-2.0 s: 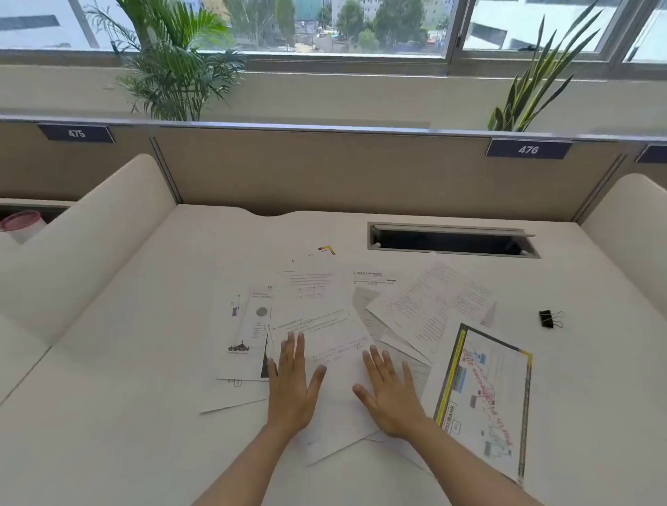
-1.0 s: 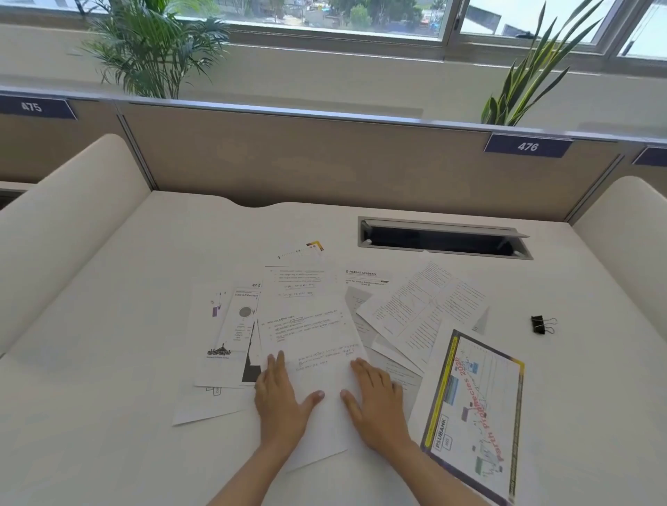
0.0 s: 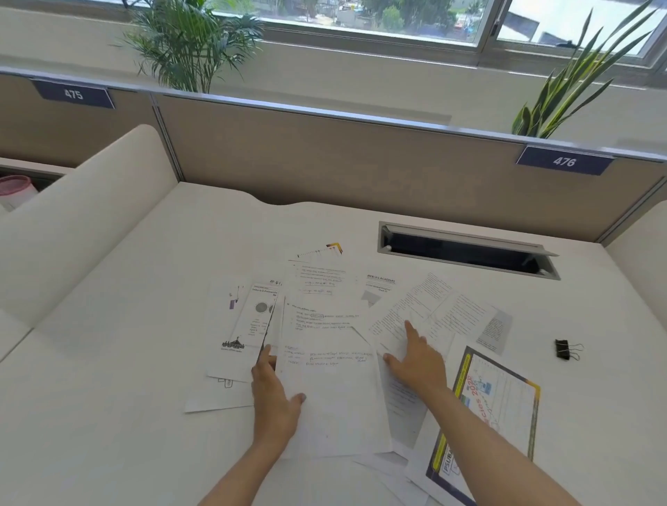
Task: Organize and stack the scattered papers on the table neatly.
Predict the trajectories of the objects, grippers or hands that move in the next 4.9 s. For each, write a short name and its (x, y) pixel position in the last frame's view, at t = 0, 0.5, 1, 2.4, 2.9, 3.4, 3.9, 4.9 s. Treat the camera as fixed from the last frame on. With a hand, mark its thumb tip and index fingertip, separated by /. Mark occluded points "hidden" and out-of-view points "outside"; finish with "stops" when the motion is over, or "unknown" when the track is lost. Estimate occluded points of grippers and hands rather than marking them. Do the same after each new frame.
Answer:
stack of white papers: (331, 376) (317, 366) (317, 368) (321, 364) (324, 366) (340, 365) (353, 364) (453, 417)
two-column printed sheet: (425, 323) (418, 324) (405, 325) (325, 365) (329, 366) hidden hidden hidden
densely printed text sheet: (497, 332) (497, 332) (497, 332) (449, 334) (431, 333) (352, 370) (358, 368) (457, 420)
yellow-bordered sheet with red writing: (492, 412) (492, 412) (492, 412) (492, 412) (492, 412) (492, 412) (492, 412) (525, 406)
left hand: (305, 398)/(270, 347) (269, 366)/(254, 342) (271, 361)/(257, 340) (286, 361)/(274, 347) (283, 370)/(266, 347) (292, 351)/(299, 354) (305, 366)/(297, 345) (412, 417)/(399, 370)
right hand: (385, 351)/(410, 319) (376, 358)/(404, 327) (397, 371)/(390, 327) (397, 370)/(413, 333) (411, 364)/(399, 333) (323, 423)/(316, 388) (438, 407)/(459, 387) (466, 434)/(534, 440)

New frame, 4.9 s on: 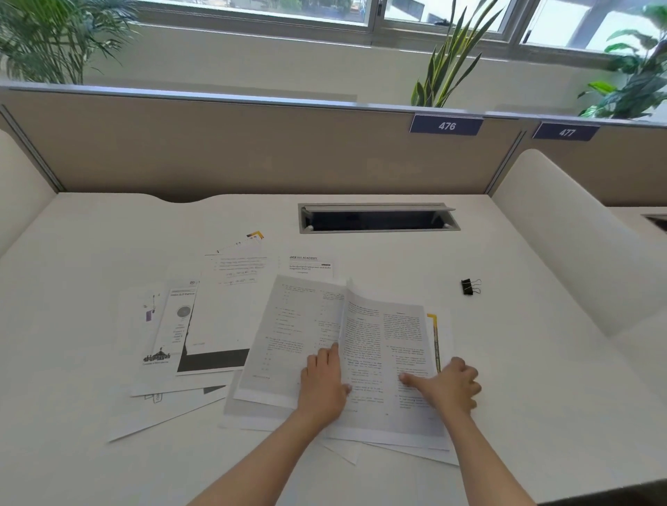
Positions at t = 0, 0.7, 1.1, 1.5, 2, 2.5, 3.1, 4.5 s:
stack of white papers: (386, 367) (396, 368) (412, 345) (367, 343) (315, 358) (316, 341) (356, 345) (317, 354)
densely printed text sheet: (386, 367) (396, 368) (412, 345) (367, 343) (314, 359) (315, 341) (357, 345) (316, 355)
sheet with black band: (224, 313) (224, 313) (224, 313) (224, 313) (224, 313) (224, 313) (240, 309) hidden
left hand: (350, 377)/(333, 338) (341, 360)/(323, 335) (296, 369)/(249, 339) (256, 361)/(257, 342) (277, 363)/(270, 350) (274, 353)/(270, 340) (234, 351)/(182, 344) (246, 376)/(264, 372)
right hand: (398, 378)/(452, 367) (437, 376)/(441, 354) (447, 362)/(450, 344) (404, 352)/(417, 328) (343, 351)/(360, 320) (353, 349)/(356, 339) (394, 354)/(400, 339) (355, 351)/(366, 325)

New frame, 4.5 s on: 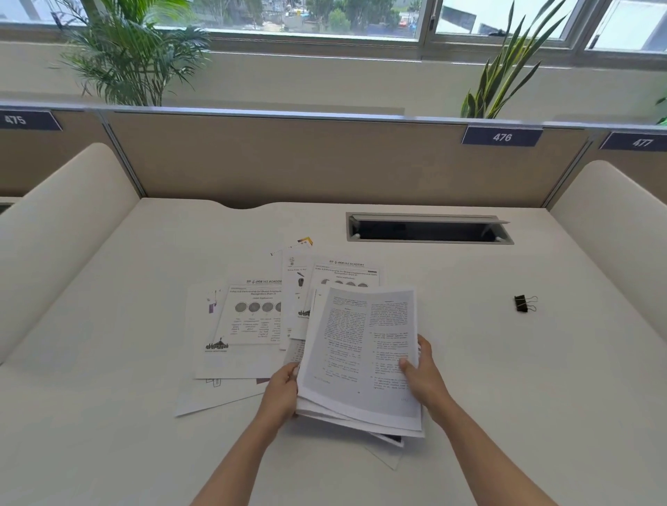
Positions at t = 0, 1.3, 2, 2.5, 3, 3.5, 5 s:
stack of white papers: (363, 357) (400, 338) (396, 346) (381, 344) (396, 344) (367, 346) (380, 342)
densely printed text sheet: (363, 357) (400, 338) (396, 346) (381, 344) (399, 334) hidden hidden
sheet with coin pictures: (342, 276) (337, 289) (329, 270) (265, 196) (307, 220) (362, 298) (382, 337)
left hand: (296, 370)/(312, 368) (330, 325)/(292, 304) (288, 307)/(291, 309) (231, 255)/(235, 261) (273, 271)/(274, 270) (320, 327)/(315, 309) (306, 336)/(265, 319)
right hand: (401, 357)/(412, 333) (443, 364)/(445, 351) (440, 365)/(440, 353) (421, 364)/(423, 351) (412, 364)/(416, 348) (401, 369)/(412, 350) (416, 369)/(419, 350)

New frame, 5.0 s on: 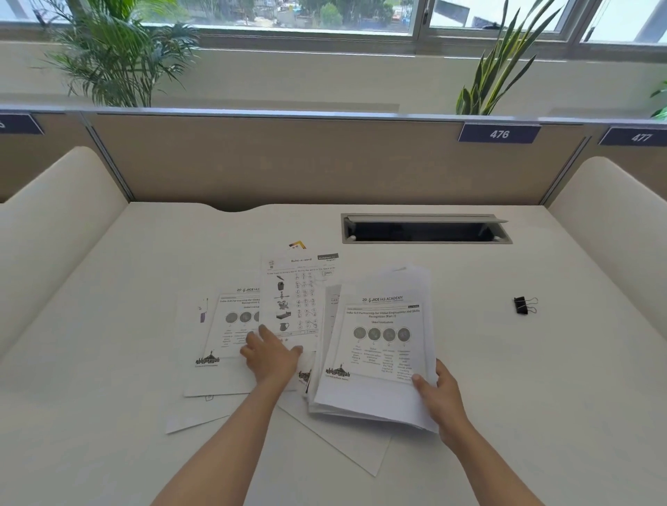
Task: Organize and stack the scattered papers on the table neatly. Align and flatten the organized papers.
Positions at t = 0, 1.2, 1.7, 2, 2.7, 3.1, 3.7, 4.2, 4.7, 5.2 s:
stack of white papers: (377, 349) (352, 350) (347, 343) (353, 329) (346, 299) (350, 323) (348, 327) (361, 356) (378, 349) (414, 359)
sheet with coin pictures: (379, 349) (355, 349) (349, 343) (355, 329) (347, 305) (350, 323) (348, 327) (361, 356) (378, 349) (414, 359)
sheet with coin pictures: (352, 438) (352, 438) (352, 438) (352, 438) (352, 438) (352, 438) (352, 438) (352, 438) (352, 438) (336, 377)
left hand: (301, 345)/(259, 327) (282, 363)/(298, 374) (296, 377)/(297, 360) (299, 374)/(295, 351) (291, 317)/(289, 306) (291, 317)/(298, 309) (285, 319)/(293, 313) (300, 339)/(306, 331) (323, 345)/(320, 338) (341, 380)/(311, 353)
right hand: (415, 377)/(418, 358) (389, 370)/(391, 358) (387, 369)/(388, 356) (388, 357)/(389, 339) (393, 331)/(388, 316) (403, 327)/(392, 317) (406, 329)/(393, 318) (401, 356)/(397, 344) (425, 364)/(415, 361) (464, 378)/(464, 365)

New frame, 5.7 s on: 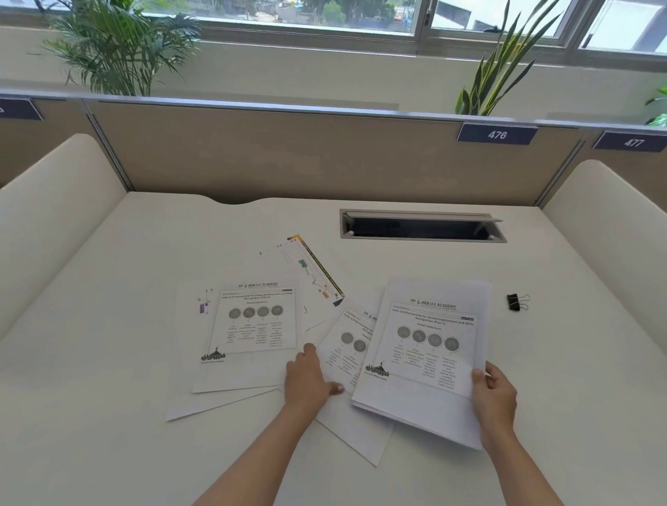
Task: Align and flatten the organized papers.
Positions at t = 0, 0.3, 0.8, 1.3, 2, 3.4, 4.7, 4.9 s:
stack of white papers: (427, 357) (422, 363) (416, 366) (409, 367) (403, 361) (392, 359) stops
thin bunch of papers with coin pictures: (250, 330) (250, 330) (250, 330) (250, 330) (250, 330) (234, 337) (225, 346) (212, 353)
sheet with coin pictures: (427, 357) (422, 363) (416, 366) (409, 367) (403, 361) (392, 359) stops
yellow-bordered diagram sheet: (307, 282) (307, 282) (307, 282) (307, 282) (307, 282) (307, 282) (291, 287) (290, 287)
left hand: (345, 386)/(314, 355) (354, 373)/(328, 331) (358, 382)/(316, 324) (357, 367)/(319, 334) (341, 335)/(326, 331) (239, 343)/(202, 332) (207, 356)/(191, 362) (202, 367)/(165, 375)
right hand: (476, 373)/(475, 362) (476, 377)/(472, 367) (469, 376)/(465, 368) (459, 372)/(461, 365) (449, 366)/(457, 355) (294, 369)/(298, 335) (300, 351)/(304, 324) (307, 339)/(313, 310)

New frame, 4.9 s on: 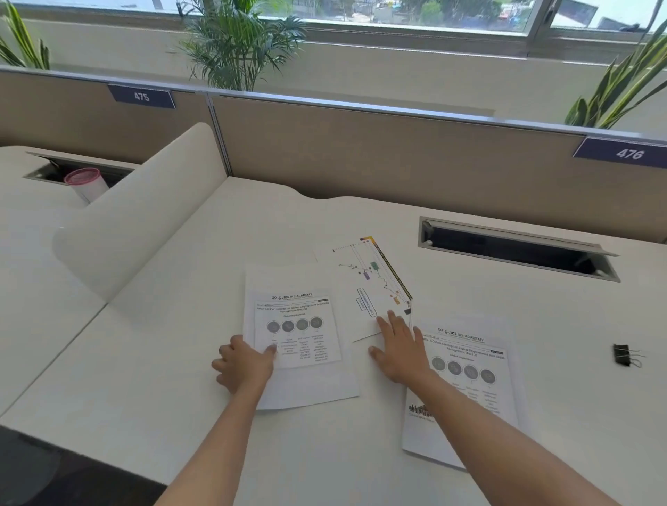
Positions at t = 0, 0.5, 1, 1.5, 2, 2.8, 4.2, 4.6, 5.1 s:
thin bunch of papers with coin pictures: (298, 340) (305, 342) (290, 324) (207, 272) (299, 331) (335, 341) (348, 299) (347, 311) (348, 308)
yellow-bordered diagram sheet: (367, 289) (363, 291) (359, 297) (337, 314) (356, 317) hidden hidden hidden hidden
left hand: (273, 347)/(241, 347) (297, 367)/(251, 355) (258, 333)/(254, 334) (202, 307)/(196, 308) (270, 349)/(266, 347) (325, 356)/(290, 347) (317, 291)/(316, 294) (301, 286)/(303, 290) (302, 299)/(309, 298)
right hand: (373, 344)/(382, 315) (373, 345)/(374, 319) (378, 352)/(368, 327) (350, 376)/(344, 347) (370, 366)/(375, 338) (368, 375)/(396, 339) (378, 345)/(374, 337) (377, 333)/(379, 322) (378, 332)/(374, 328)

